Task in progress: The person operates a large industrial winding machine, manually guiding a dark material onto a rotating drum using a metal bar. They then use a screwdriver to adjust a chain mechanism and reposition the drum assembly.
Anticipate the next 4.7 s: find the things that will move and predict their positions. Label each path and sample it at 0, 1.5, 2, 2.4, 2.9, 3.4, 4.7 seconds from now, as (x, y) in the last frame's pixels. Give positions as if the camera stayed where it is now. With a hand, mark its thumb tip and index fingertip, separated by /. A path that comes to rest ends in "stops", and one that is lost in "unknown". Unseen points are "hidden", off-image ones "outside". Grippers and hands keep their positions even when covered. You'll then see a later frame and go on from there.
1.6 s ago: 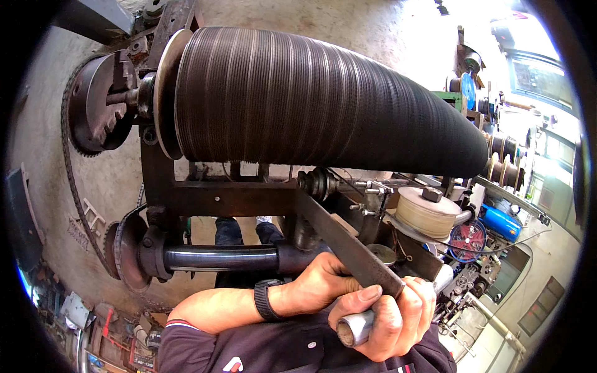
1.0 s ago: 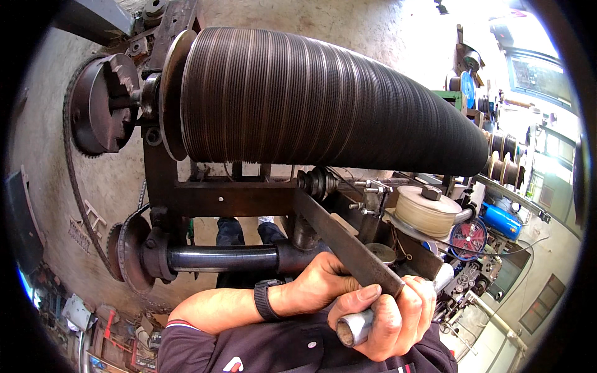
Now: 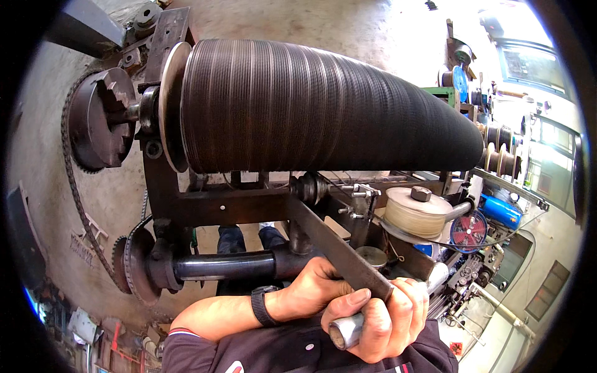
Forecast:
metal guide lever with pipe handle and pulley: (343, 254) (326, 257) (320, 258) (316, 257) (309, 261) (303, 261) (281, 262)
left hand: (360, 289)/(370, 284) (348, 295)/(361, 287) (345, 296)/(358, 287) (345, 296)/(356, 288) (343, 298)/(352, 290) (339, 299)/(350, 291) (331, 301)/(343, 293)
right hand: (369, 288)/(376, 299) (354, 297)/(362, 307) (348, 298)/(358, 308) (344, 299)/(355, 307) (337, 303)/(353, 311) (331, 305)/(346, 312) (316, 309)/(331, 316)

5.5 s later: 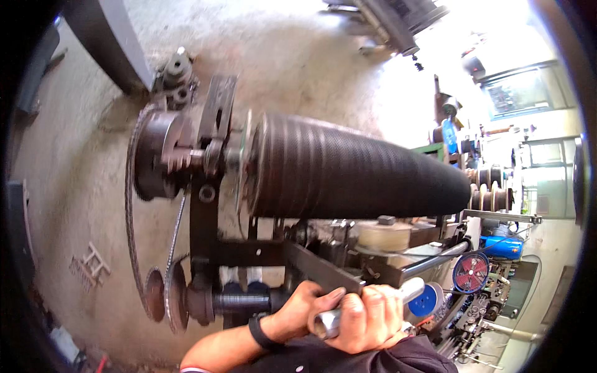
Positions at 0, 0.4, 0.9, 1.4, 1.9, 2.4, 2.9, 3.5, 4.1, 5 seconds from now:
metal guide lever with pipe handle and pulley: (328, 271) (328, 271) (320, 271) (322, 272) (307, 271) (300, 271) (296, 271) (285, 271) (276, 272) (268, 274)
left hand: (340, 292)/(348, 298) (319, 278)/(329, 293) (316, 287)/(324, 301) (326, 302)/(338, 309) (326, 307)/(342, 307) (323, 310)/(339, 309) unknown
right hand: (344, 292)/(354, 298) (330, 292)/(343, 295) (324, 299)/(339, 300) (333, 299)/(342, 303) (329, 298)/(338, 304) (325, 299)/(334, 307) (318, 301)/(328, 309) (308, 301)/(318, 310) (296, 304)/(304, 311) (287, 305)/(295, 313)

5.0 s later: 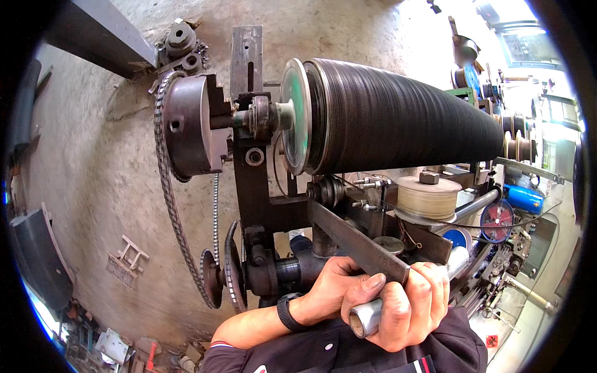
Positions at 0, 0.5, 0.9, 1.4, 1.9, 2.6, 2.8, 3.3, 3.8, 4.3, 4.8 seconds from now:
metal guide lever with pipe handle and pulley: (360, 244) (356, 244) (355, 246) (353, 248) (351, 249) stops
left hand: (374, 279)/(386, 274) (368, 279)/(383, 272) (367, 282)/(383, 274) (366, 283)/(383, 276) (361, 286)/(382, 272) (359, 283)/(378, 261) (362, 284)/(380, 261) (360, 283)/(378, 263) (360, 285)/(376, 264) (362, 285)/(376, 255) (366, 287)/(378, 254)
right hand: (386, 276)/(395, 282) (380, 276)/(390, 285) (379, 278)/(389, 288) (376, 279)/(387, 291) (373, 281)/(385, 290) (371, 280)/(382, 287) (369, 282)/(383, 286) (367, 282)/(380, 286) (364, 282)/(379, 288) (365, 281)/(378, 288) (367, 280)/(378, 294)

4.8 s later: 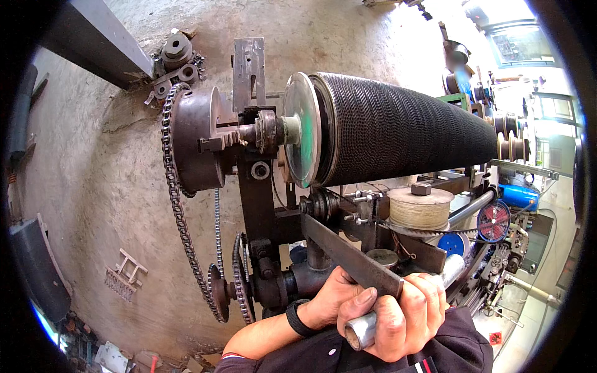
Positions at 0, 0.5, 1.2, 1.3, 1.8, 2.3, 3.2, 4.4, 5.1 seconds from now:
metal guide lever with pipe handle and pulley: (354, 256) (356, 256) (359, 231) (353, 241) (360, 242) stops
green-handled metal snips: hidden hidden (286, 298) (286, 298) (299, 265) (289, 327) (312, 270) (271, 262) (274, 258)
small black remote control: hidden hidden (346, 294) (307, 299) hidden hidden hidden hidden hidden
left hand: (373, 293)/(381, 262) (372, 291)/(392, 266) (357, 294)/(360, 287) (317, 296)/(305, 294) (287, 260)/(281, 259) (291, 323)/(288, 317) (226, 353)/(209, 334) (314, 189)/(296, 194) (318, 187)/(301, 196)
right hand: (377, 287)/(388, 298) (376, 287)/(388, 295) (377, 241)/(412, 236) (382, 261)/(417, 255) (324, 321)/(321, 318) (308, 318)/(307, 295) (327, 308)/(317, 294) (312, 301)/(287, 284) (315, 297)/(288, 281)

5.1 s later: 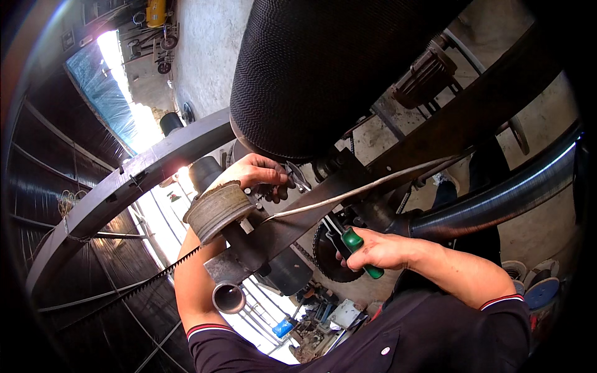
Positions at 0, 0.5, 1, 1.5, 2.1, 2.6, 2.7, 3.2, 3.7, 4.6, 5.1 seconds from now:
metal guide lever with pipe handle and pulley: (271, 233) (271, 233) (271, 233) (271, 233) (271, 233) (279, 242) (279, 241) (282, 241) (278, 239) (273, 240) (271, 242)
green-handled metal snips: (333, 227) (331, 227) (361, 271) hidden hidden hidden hidden hidden hidden hidden hidden
left hand: (285, 178)/(289, 185) (283, 180)/(284, 187) (261, 187)/(272, 171) (260, 186)/(274, 177) (277, 129)/(291, 116) (286, 271)/(308, 270) (307, 265)/(326, 265) (303, 255)/(319, 254) (314, 257)/(330, 263) (317, 255)/(328, 256) (309, 257)/(317, 259)
right hand: (348, 269)/(335, 249) (345, 268)/(340, 254) (406, 294)/(407, 273) (432, 235)/(420, 215) (248, 271)/(209, 247) (292, 262)/(226, 230) (288, 263)/(224, 232) (279, 279)/(224, 231) (267, 283)/(228, 231) (265, 287)/(225, 230) (261, 290)/(226, 232)

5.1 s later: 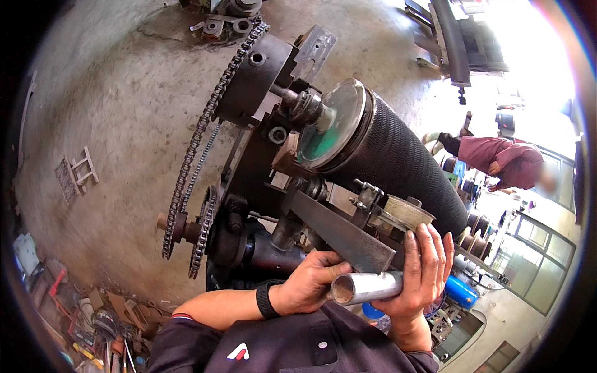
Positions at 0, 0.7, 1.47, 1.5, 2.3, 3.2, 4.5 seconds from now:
metal guide lever with pipe handle and pulley: (349, 237) (351, 238) (346, 237) (347, 237) (340, 234) (279, 152) (343, 210)
left hand: (349, 260)/(361, 263) (343, 264)/(352, 269) (339, 267)/(345, 268) (339, 268)/(344, 268) (341, 306)/(374, 303) (275, 196)/(335, 135) (348, 221)/(406, 189)
right hand: (368, 286)/(413, 234) (368, 286)/(411, 234) (369, 276)/(408, 234) (370, 275)/(407, 234) (344, 245)/(399, 211) (317, 203)/(361, 159) (458, 231)/(443, 228)

